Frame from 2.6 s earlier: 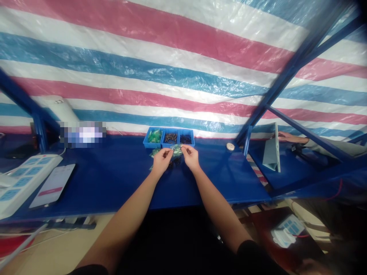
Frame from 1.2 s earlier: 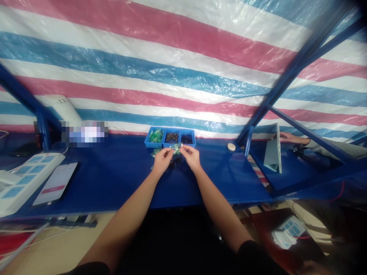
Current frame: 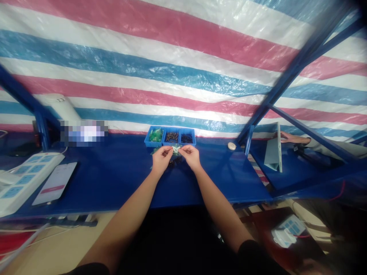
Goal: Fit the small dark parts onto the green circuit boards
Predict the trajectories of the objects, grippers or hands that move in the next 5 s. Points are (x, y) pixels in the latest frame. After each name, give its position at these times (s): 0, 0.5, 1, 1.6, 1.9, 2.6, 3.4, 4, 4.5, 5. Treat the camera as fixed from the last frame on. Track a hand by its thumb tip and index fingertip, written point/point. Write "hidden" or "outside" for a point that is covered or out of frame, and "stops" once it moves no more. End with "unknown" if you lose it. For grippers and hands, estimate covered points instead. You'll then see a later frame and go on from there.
green circuit board in shiny wrapping: (175, 150) (176, 152) (175, 151) (176, 152) (176, 153) (176, 150) (176, 148) (177, 148) (163, 143) hidden
left hand: (173, 151)/(172, 148) (174, 152)/(172, 150) (175, 152)/(169, 149) (175, 151)/(172, 145) (176, 153)/(174, 151) (174, 150)/(172, 151) (174, 151)/(173, 149) (177, 154)/(177, 147) (166, 146)/(162, 141) (154, 141)/(153, 141)

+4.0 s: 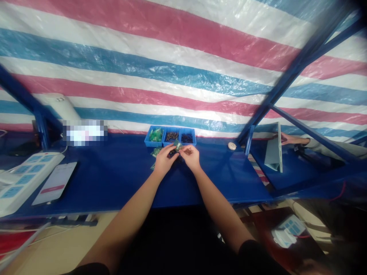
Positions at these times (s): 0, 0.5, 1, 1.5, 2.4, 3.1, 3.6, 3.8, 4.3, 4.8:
green circuit board in shiny wrapping: (177, 147) (164, 142) hidden hidden hidden hidden hidden hidden hidden hidden
green circuit board: hidden hidden (160, 165) (161, 165) hidden (158, 152) stops
bunch of small dark parts: hidden (171, 159) (171, 159) (172, 159) (178, 156) (177, 153) (179, 154) (178, 154) (176, 154) (174, 154)
left hand: (178, 154)/(177, 147) (167, 146)/(162, 141) (154, 140)/(154, 141) (159, 146)/(156, 144) (171, 149)/(164, 147) (175, 152)/(175, 148) (181, 153)/(182, 151) (182, 153)/(184, 150) (176, 155)/(178, 154) (175, 153)/(176, 152)
right hand: (180, 151)/(184, 151) (178, 152)/(177, 151) (177, 153)/(176, 153) (171, 171)/(173, 154) (177, 159)/(177, 152) (181, 155)/(179, 153) (183, 150)/(186, 147) (184, 150)/(185, 145) (180, 153)/(178, 151) (179, 153)/(178, 153)

